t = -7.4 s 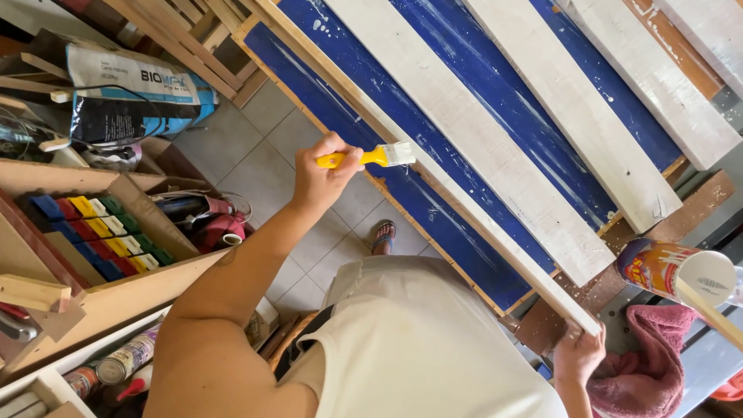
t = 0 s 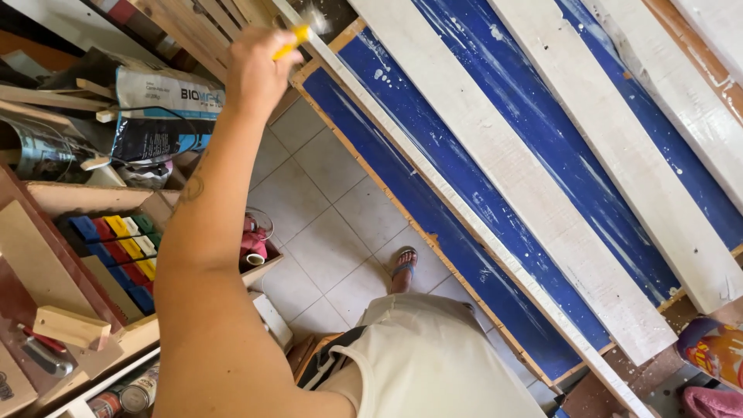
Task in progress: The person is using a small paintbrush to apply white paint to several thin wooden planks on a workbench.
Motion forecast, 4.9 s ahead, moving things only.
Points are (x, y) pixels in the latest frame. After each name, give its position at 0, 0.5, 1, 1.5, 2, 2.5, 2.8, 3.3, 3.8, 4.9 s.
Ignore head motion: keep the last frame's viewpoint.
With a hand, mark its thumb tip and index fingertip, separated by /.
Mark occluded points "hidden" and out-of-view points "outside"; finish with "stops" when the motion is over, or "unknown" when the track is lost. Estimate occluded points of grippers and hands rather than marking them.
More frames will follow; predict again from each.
yellow-handled paintbrush: (298, 35) (348, 99) (316, 61) (278, 17) (450, 232) (595, 351) (605, 336) outside outside (661, 402)
long wooden plank, partly painted white: hidden hidden (421, 166) (420, 163) (422, 180) (418, 183) (465, 202) (548, 264) (563, 280) (520, 239)
left hand: (298, 52)/(289, 39) (338, 86)/(340, 84) (318, 73)/(316, 66) (274, 21)/(270, 14) (435, 252)/(446, 234) (588, 379)/(589, 366) (597, 361)/(598, 349) outside outside (658, 394)/(645, 397)

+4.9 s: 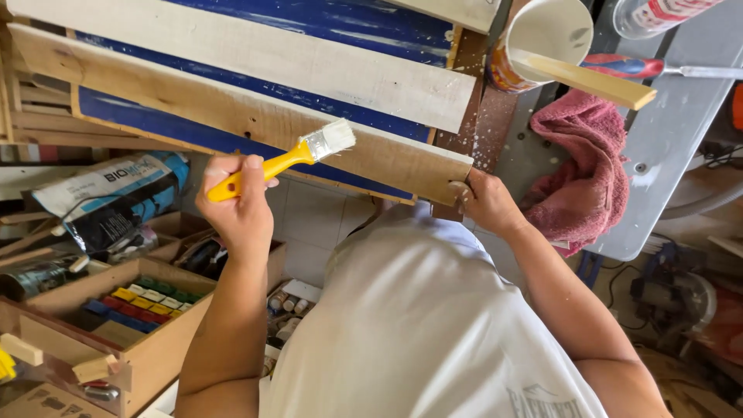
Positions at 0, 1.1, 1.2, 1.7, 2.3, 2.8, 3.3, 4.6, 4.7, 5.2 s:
yellow-handled paintbrush: (290, 158) (365, 64) (344, 72) (281, 130) (488, 44) (536, 45) (470, 22) (291, 135) (314, 134) (396, 147)
long wooden plank, partly painted white: (215, 104) (209, 100) (208, 103) (199, 99) (215, 79) (232, 81) (224, 81) (206, 85) (209, 84) (213, 82)
left hand: (252, 155)/(257, 165) (354, 48)/(352, 55) (331, 60)/(326, 69) (249, 128)/(251, 132) (473, 58)/(465, 41) (541, 59)/(539, 48) outside/(438, 13) (281, 134)/(278, 131) (304, 137)/(299, 131) (393, 149)/(387, 145)
right hand: (459, 185)/(464, 192) (429, 207)/(449, 150) (426, 211)/(444, 156) (424, 196)/(439, 161) (449, 167)/(443, 148) (458, 168)/(442, 148) (458, 166)/(442, 148) (445, 171)/(441, 155) stops

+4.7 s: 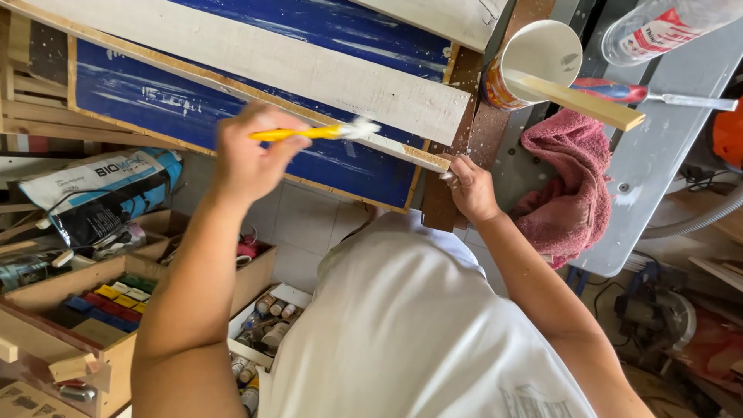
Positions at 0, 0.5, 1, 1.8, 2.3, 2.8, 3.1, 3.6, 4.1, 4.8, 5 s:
yellow-handled paintbrush: (318, 132) (398, 149) (420, 148) (370, 136) (341, 136) (284, 111) (221, 96) (250, 97) (296, 120) (368, 126) (498, 159)
left hand: (308, 135)/(303, 129) (395, 151)/(389, 146) (426, 147)/(420, 148) (370, 130)/(364, 128) (340, 140)/(333, 129) (260, 83)/(263, 87) (191, 71)/(198, 92) (223, 73)/(226, 83) (279, 93)/(282, 107) (374, 107)/(364, 119) (501, 152)/(505, 147)
right hand: (442, 176)/(440, 161) (445, 173)/(442, 158) (443, 174)/(445, 161) (444, 175)/(450, 169) (457, 170)/(454, 175) (460, 171)/(446, 162) (453, 168)/(445, 163) (454, 169)/(447, 162) (464, 175)/(448, 158) (446, 172)/(444, 160) (446, 173)/(451, 170)

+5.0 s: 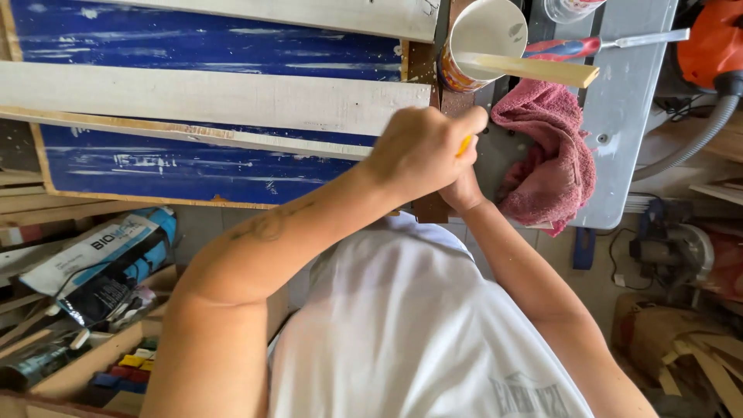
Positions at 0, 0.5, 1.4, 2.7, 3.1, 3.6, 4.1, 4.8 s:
yellow-handled paintbrush: (464, 145) (376, 184) (171, 151) (179, 141) (187, 145) (170, 134) (124, 136) (176, 164)
left hand: (466, 138)/(468, 132) (374, 198)/(372, 208) (139, 141)/(138, 156) (162, 125)/(160, 129) (185, 130)/(174, 135) (151, 113)/(151, 118) (109, 115)/(104, 120) (177, 150)/(163, 160)
right hand: (425, 167)/(429, 163) (424, 169)/(427, 164) (435, 165)/(436, 165) (445, 166)/(439, 173) (451, 170)/(440, 174) stops

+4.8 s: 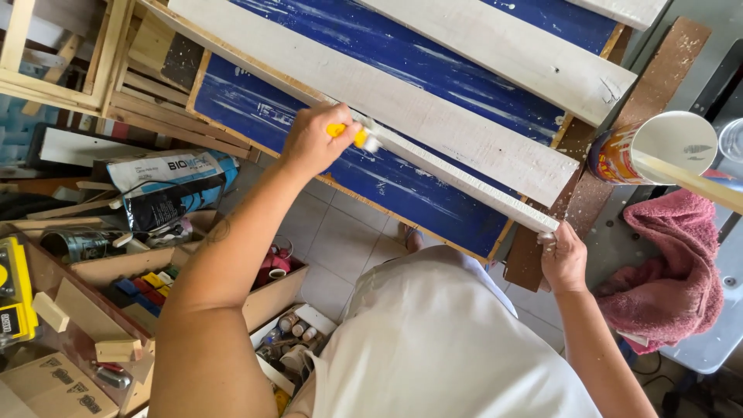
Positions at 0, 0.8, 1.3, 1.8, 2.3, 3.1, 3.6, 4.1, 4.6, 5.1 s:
yellow-handled paintbrush: (353, 136) (268, 83) (657, 138) (674, 146) (630, 128) (195, 93) (213, 99) (236, 105) (256, 110) (186, 69)
long wooden plank, partly painted white: (337, 113) (336, 108) (336, 103) (380, 122) (362, 116) (338, 110) (337, 109) (339, 108) (332, 106) (344, 109)
left hand: (361, 125)/(346, 128) (267, 67)/(258, 76) (644, 151)/(642, 131) (675, 156)/(672, 149) (623, 108)/(612, 106) (171, 91)/(175, 100) (196, 94)/(203, 108) (226, 106)/(228, 124) (248, 108)/(246, 123) (173, 59)/(173, 70)
right hand: (560, 243)/(548, 241) (565, 244)/(549, 236) (552, 239)/(550, 239) (533, 227)/(539, 218) (538, 232)/(538, 221) (552, 239)/(548, 235) (546, 247)/(537, 236) (548, 253)/(547, 236) (543, 247)/(537, 234) (549, 251)/(548, 237)

